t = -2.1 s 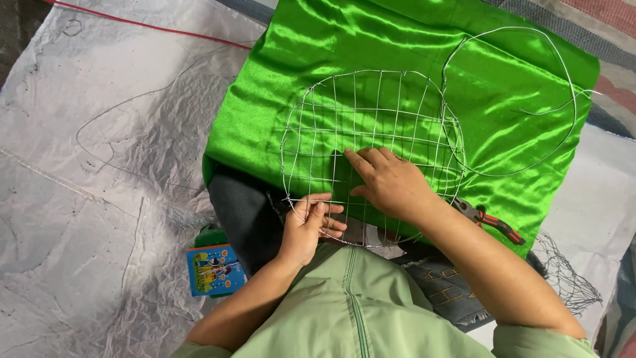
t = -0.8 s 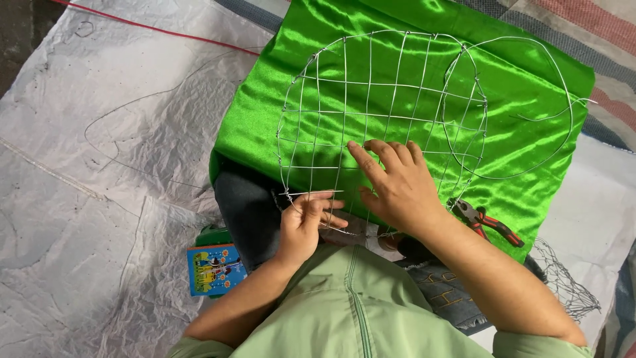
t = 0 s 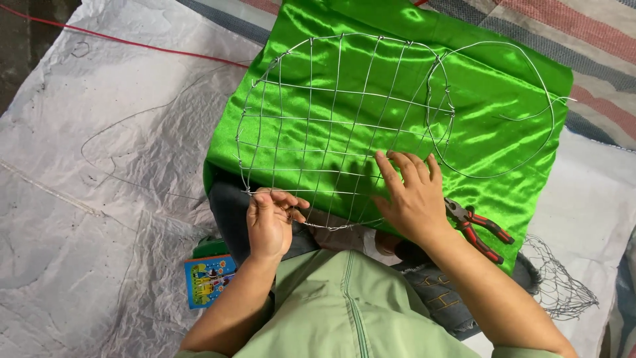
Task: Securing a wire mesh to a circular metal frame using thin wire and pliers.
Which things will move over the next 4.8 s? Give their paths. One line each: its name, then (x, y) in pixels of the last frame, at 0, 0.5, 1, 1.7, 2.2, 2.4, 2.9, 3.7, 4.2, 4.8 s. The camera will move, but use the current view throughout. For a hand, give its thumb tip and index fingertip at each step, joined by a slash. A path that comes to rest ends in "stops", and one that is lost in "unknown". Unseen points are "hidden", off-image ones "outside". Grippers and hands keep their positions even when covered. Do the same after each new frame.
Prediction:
round wire grid frame: (345, 131) (365, 141) (366, 145) (363, 154) (362, 153) (362, 152) (349, 138) (344, 146) (346, 144) (350, 157)
left hand: (255, 194)/(280, 198) (269, 202)/(296, 209) (273, 201)/(299, 210) (268, 207)/(294, 216) (269, 203)/(295, 213) (267, 202)/(293, 212) (257, 197)/(285, 207) (242, 202)/(271, 212) (246, 205)/(274, 215) (251, 205)/(279, 214)
right hand: (375, 197)/(376, 152) (338, 189)/(346, 119) (348, 184)/(346, 127) (373, 184)/(388, 109) (369, 178)/(381, 109) (369, 175)/(381, 110) (350, 197)/(348, 154) (394, 193)/(392, 146) (393, 186)/(426, 112) (401, 168)/(414, 132)

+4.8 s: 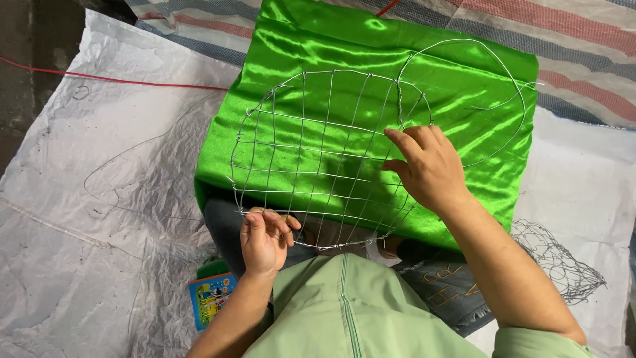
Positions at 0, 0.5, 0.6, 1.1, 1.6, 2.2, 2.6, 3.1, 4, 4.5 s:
round wire grid frame: (331, 159) (332, 152) (346, 157) (352, 166) (326, 146) (349, 111) (347, 99) (336, 111) (348, 107) (353, 109)
left hand: (245, 213)/(272, 220) (241, 213)/(270, 222) (251, 216)/(279, 225) (259, 216)/(286, 224) (229, 208)/(257, 217) (243, 180)/(247, 158) (279, 182)/(273, 163) (253, 193)/(266, 167) (278, 200)/(274, 172) (279, 201)/(278, 177)
right hand: (380, 164)/(385, 128) (369, 149)/(385, 117) (346, 157)/(364, 116) (336, 177)/(339, 122) (452, 126)/(436, 119) (457, 129)/(446, 130) (421, 173)/(419, 168) (388, 185)/(393, 166) (382, 202)/(388, 183) (386, 195)/(384, 187)

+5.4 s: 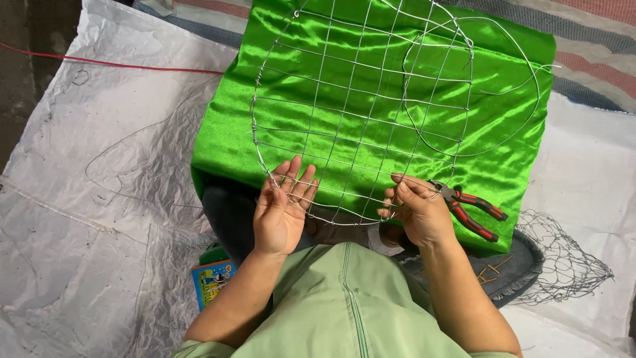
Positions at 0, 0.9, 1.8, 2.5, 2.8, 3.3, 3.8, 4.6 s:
round wire grid frame: (362, 103) (365, 107) (369, 97) (360, 113) (350, 127) (350, 128) (347, 134) (347, 124)
left hand: (277, 189)/(285, 166) (266, 182)/(278, 182) (287, 173)/(285, 159) (241, 177)/(250, 144) (264, 150)/(269, 163) (276, 80)/(269, 84) (274, 125)/(260, 78) (301, 152)/(272, 76)
right hand: (400, 184)/(394, 177) (398, 192)/(396, 182) (401, 188)/(398, 176) (450, 168)/(452, 147) (440, 160)/(439, 140) (437, 154)/(438, 135) (439, 154)/(438, 138) (405, 169)/(424, 147)

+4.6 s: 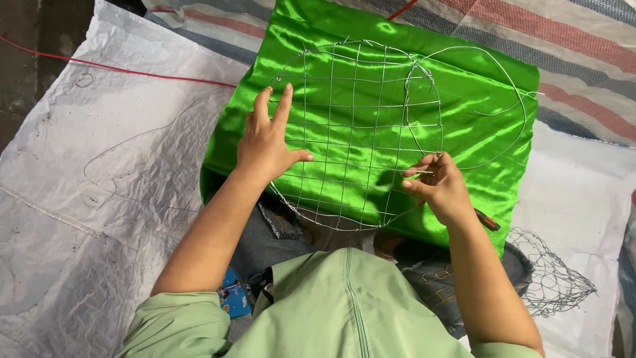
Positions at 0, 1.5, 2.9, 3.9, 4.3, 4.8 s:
round wire grid frame: (354, 135) (347, 123) (345, 196) stops
left hand: (308, 158)/(288, 84) (381, 114)/(359, 57) (282, 170)/(278, 176) (258, 175)/(259, 178) (268, 169)/(261, 171) (351, 192)/(347, 163)
right hand: (405, 181)/(423, 161) (415, 142)/(426, 132) (426, 154)/(423, 156) (439, 161)/(437, 164) (439, 159)/(440, 165) (431, 162)/(456, 142)

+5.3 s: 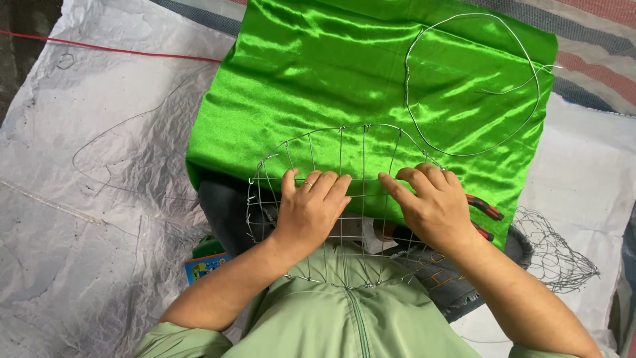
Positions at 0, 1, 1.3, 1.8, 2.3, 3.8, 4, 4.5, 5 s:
round wire grid frame: (348, 204) (349, 191) (351, 192) (350, 201) (351, 195) (356, 201) (356, 199) (361, 193) (355, 196)
left hand: (350, 194)/(349, 174) (294, 186)/(299, 162) (316, 220)/(303, 175) (300, 216)/(298, 195) (303, 210)/(299, 191) (303, 214)/(316, 174) (303, 212)/(315, 173) (303, 207)/(299, 159) (261, 163)/(260, 165)
right hand: (402, 181)/(382, 173) (386, 211)/(397, 169) (390, 197)/(391, 172) (390, 203)/(390, 185) (402, 199)/(407, 175) (378, 212)/(380, 170) (376, 210)/(380, 169) (449, 180)/(460, 148) (449, 167)/(449, 167)

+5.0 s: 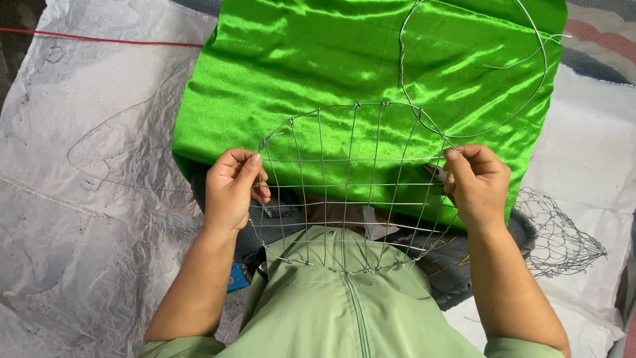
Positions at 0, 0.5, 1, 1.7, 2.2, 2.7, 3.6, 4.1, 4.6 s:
round wire grid frame: (353, 187) (354, 195) (358, 196) (367, 205) (358, 189) (353, 141) (345, 145) stops
left hand: (254, 157)/(254, 159) (261, 166)/(258, 168) (287, 162)/(276, 179) (312, 173)/(280, 183) (268, 160)/(280, 151) (264, 97)/(215, 48) (341, 73)/(335, 70) (338, 66)/(332, 72) (337, 68)/(333, 70)
right hand: (451, 153)/(451, 153) (454, 159)/(452, 161) (460, 158)/(453, 172) (449, 176)/(454, 190) (464, 169)/(460, 156) (492, 97)/(477, 89) (353, 96)/(341, 89) (341, 90)/(339, 89) (341, 85)/(338, 83)

